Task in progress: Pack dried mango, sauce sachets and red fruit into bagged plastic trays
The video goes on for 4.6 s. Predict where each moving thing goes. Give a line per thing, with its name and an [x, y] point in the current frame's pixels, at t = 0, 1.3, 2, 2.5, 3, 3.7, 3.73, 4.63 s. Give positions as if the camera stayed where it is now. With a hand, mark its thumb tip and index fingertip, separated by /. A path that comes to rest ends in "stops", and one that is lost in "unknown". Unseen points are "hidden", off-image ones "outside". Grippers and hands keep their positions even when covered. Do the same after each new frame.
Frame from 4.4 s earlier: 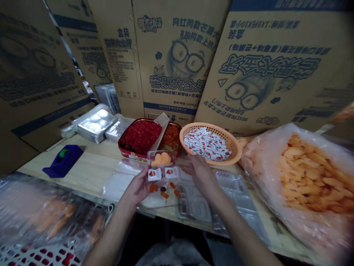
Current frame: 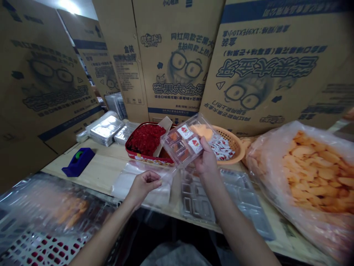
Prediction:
clear plastic compartment tray: [187, 140] [181, 144] [169, 161] [163, 169] [155, 184] [88, 251] [84, 248] outside
clear plastic tray lid: [187, 140] [181, 143] [169, 160] [163, 169] [155, 183] [88, 250] [84, 247] outside
clear plastic bag: [158, 185] [158, 194] [147, 211] [150, 211] [147, 212] [78, 262] [85, 250] outside
left hand: [162, 181]/[158, 178] [157, 180]/[154, 182] [155, 174]/[156, 172] [154, 172]/[158, 168] [148, 173]/[152, 168] [87, 200]/[88, 198] [74, 203]/[75, 203] outside
right hand: [201, 136]/[199, 134] [193, 145]/[194, 137] [179, 153]/[179, 148] [170, 158]/[169, 153] [164, 154]/[164, 148] [118, 193]/[115, 185] [120, 191]/[117, 181] [108, 223]/[109, 223]

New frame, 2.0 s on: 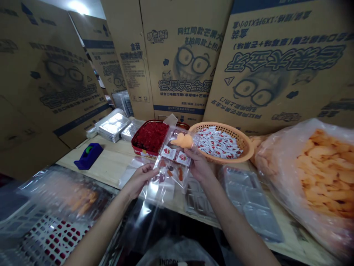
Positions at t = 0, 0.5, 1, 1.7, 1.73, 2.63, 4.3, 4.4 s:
clear plastic compartment tray: [174, 157] [168, 165] [160, 179] [99, 234] [95, 232] outside hidden hidden
clear plastic tray lid: [174, 157] [168, 164] [160, 178] [99, 233] [95, 231] outside hidden hidden
clear plastic bag: [152, 203] [155, 204] [152, 204] [86, 245] [91, 237] outside hidden hidden
left hand: [160, 169]/[161, 167] [159, 167]/[163, 164] [154, 168]/[157, 164] [97, 189]/[98, 188] [86, 191]/[87, 191] outside unknown
right hand: [184, 149]/[184, 145] [175, 154]/[174, 149] [169, 150]/[169, 145] [125, 184]/[122, 177] [127, 182]/[124, 173] [115, 213]/[116, 214] [196, 167]/[193, 164] [208, 171]/[204, 166]

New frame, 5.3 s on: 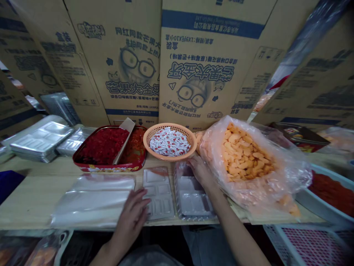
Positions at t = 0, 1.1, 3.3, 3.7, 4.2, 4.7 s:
clear plastic compartment tray: [194, 191] [154, 184] [193, 182] [203, 185] [201, 182] [194, 184]
white and red sauce sachet: hidden hidden [185, 171] [197, 178] [193, 178] [186, 178]
white and red sauce sachet: hidden hidden [200, 173] [213, 181] [208, 180] [201, 181]
dried mango slice: hidden hidden hidden hidden [202, 164] [195, 164]
left hand: [146, 212]/[152, 202] [150, 181]/[150, 174] [185, 168]/[187, 167] [197, 173]/[196, 168] [190, 173]/[191, 168] [185, 174]/[186, 168]

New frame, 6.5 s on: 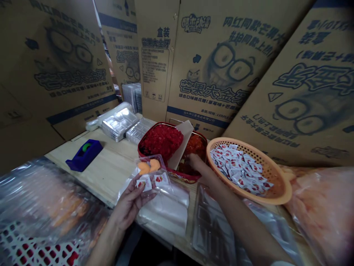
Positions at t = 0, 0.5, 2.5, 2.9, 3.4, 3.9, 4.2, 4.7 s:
clear plastic compartment tray: [155, 185] [147, 174] [133, 166] [138, 165] [134, 164] [131, 165] [130, 164] [130, 168]
white and red sauce sachet: [144, 183] [138, 174] [124, 167] [130, 166] [126, 164] [123, 165] [120, 166] [121, 168]
white and red sauce sachet: [161, 180] [153, 169] [138, 161] [142, 160] [139, 159] [136, 158] [134, 159] [136, 161]
dried mango slice: [154, 165] [146, 158] [130, 152] [134, 151] [131, 151] [128, 150] [126, 150] [127, 153]
dried mango slice: [144, 168] [136, 161] [120, 156] [124, 155] [121, 155] [119, 154] [117, 155] [117, 157]
left hand: [145, 186]/[143, 174] [139, 176]/[138, 167] [123, 167]/[122, 162] [128, 165]/[128, 160] [124, 165]/[124, 159] [121, 166]/[121, 160] [119, 166]/[119, 160] [120, 168]/[119, 163]
right hand: [186, 160]/[183, 161] [169, 171]/[166, 172] [188, 165]/[186, 168] [150, 165]/[149, 165] [169, 152]/[166, 153] unknown

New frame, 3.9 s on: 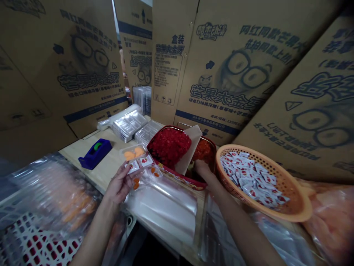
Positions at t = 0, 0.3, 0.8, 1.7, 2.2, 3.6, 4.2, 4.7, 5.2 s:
clear plastic compartment tray: [141, 166] [139, 166] [140, 169] [165, 190] [170, 199] [172, 203] [227, 229] [238, 236] [249, 235]
clear plastic tray lid: [223, 238] [223, 238] [223, 238] [223, 238] [222, 234] [172, 203] [227, 227] [237, 234] [249, 233]
clear plastic bag: [163, 205] [163, 205] [163, 205] [163, 205] [163, 205] [163, 205] [163, 205] [163, 207] [175, 208]
white and red sauce sachet: [133, 166] [130, 167] [131, 169] [156, 186] [160, 195] [162, 196] [217, 208] [227, 213] [241, 211]
white and red sauce sachet: [145, 160] [144, 161] [146, 163] [173, 184] [178, 193] [179, 197] [242, 228] [254, 237] [269, 240]
dried mango slice: [139, 151] [137, 152] [137, 155] [167, 171] [172, 178] hidden [242, 200] [258, 210] [278, 214]
dried mango slice: [129, 155] [127, 156] [128, 158] [156, 172] [161, 179] [164, 180] [225, 190] [239, 197] [255, 197]
orange-red dried fruit piece: [136, 183] [134, 183] [134, 187] [156, 211] [160, 221] [159, 225] [205, 233] [213, 238] [223, 232]
orange-red dried fruit piece: [155, 171] [153, 171] [154, 175] [181, 204] [186, 215] [185, 222] [240, 263] outside outside
dark red dried fruit piece: hidden hidden hidden [168, 210] [172, 221] [171, 228] [220, 249] [227, 257] [239, 252]
left hand: [132, 166]/[131, 161] [130, 167]/[129, 161] [130, 169]/[129, 164] [157, 186]/[158, 178] [161, 194]/[161, 184] [163, 204]/[161, 185] [180, 198]/[181, 190] [180, 197]/[180, 194] [192, 193]/[188, 174]

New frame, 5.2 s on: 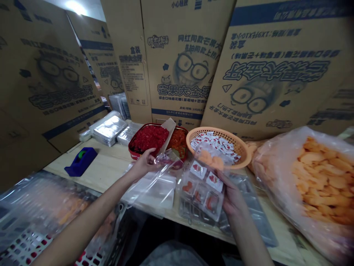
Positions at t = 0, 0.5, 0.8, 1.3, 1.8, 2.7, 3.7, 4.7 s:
clear plastic compartment tray: [204, 183] [208, 154] [200, 152] [196, 155] [190, 158] [181, 169] [167, 212] [133, 260]
clear plastic tray lid: [204, 182] [208, 154] [201, 151] [197, 154] [191, 157] [181, 168] [167, 213] [135, 255]
clear plastic bag: [152, 181] [165, 194] [169, 196] [169, 198] [173, 212] [156, 224] [166, 259] outside
white and red sauce sachet: [198, 169] [204, 145] [198, 141] [192, 146] [187, 150] [173, 164] hidden hidden
white and red sauce sachet: [215, 181] [216, 160] [208, 155] [203, 160] [198, 163] [190, 173] [178, 211] hidden
dried mango slice: [218, 163] [226, 148] [221, 145] [217, 148] [209, 149] [195, 155] [176, 185] [147, 244]
dried mango slice: [205, 157] [217, 141] [212, 139] [208, 142] [199, 143] [183, 151] [162, 183] [136, 251]
orange-red dried fruit piece: [188, 187] [188, 154] [184, 148] [178, 155] hidden hidden [151, 243] hidden
orange-red dried fruit piece: [211, 203] [204, 173] [196, 167] [192, 171] [189, 177] [186, 192] [182, 245] hidden
dark red dried fruit piece: [198, 196] [195, 163] [187, 157] [184, 163] hidden hidden [168, 250] hidden
left hand: [161, 165]/[159, 154] [170, 178]/[164, 182] [173, 184]/[164, 184] [170, 178]/[163, 182] [173, 179]/[170, 178] [166, 179]/[165, 177] [156, 200]/[157, 197] [109, 260]/[101, 222]
right hand: [215, 171]/[214, 169] [221, 153]/[218, 149] [216, 149]/[213, 145] [211, 154]/[210, 150] [203, 157]/[205, 154] [192, 164]/[193, 156] [178, 173]/[175, 166] [150, 231]/[144, 236]

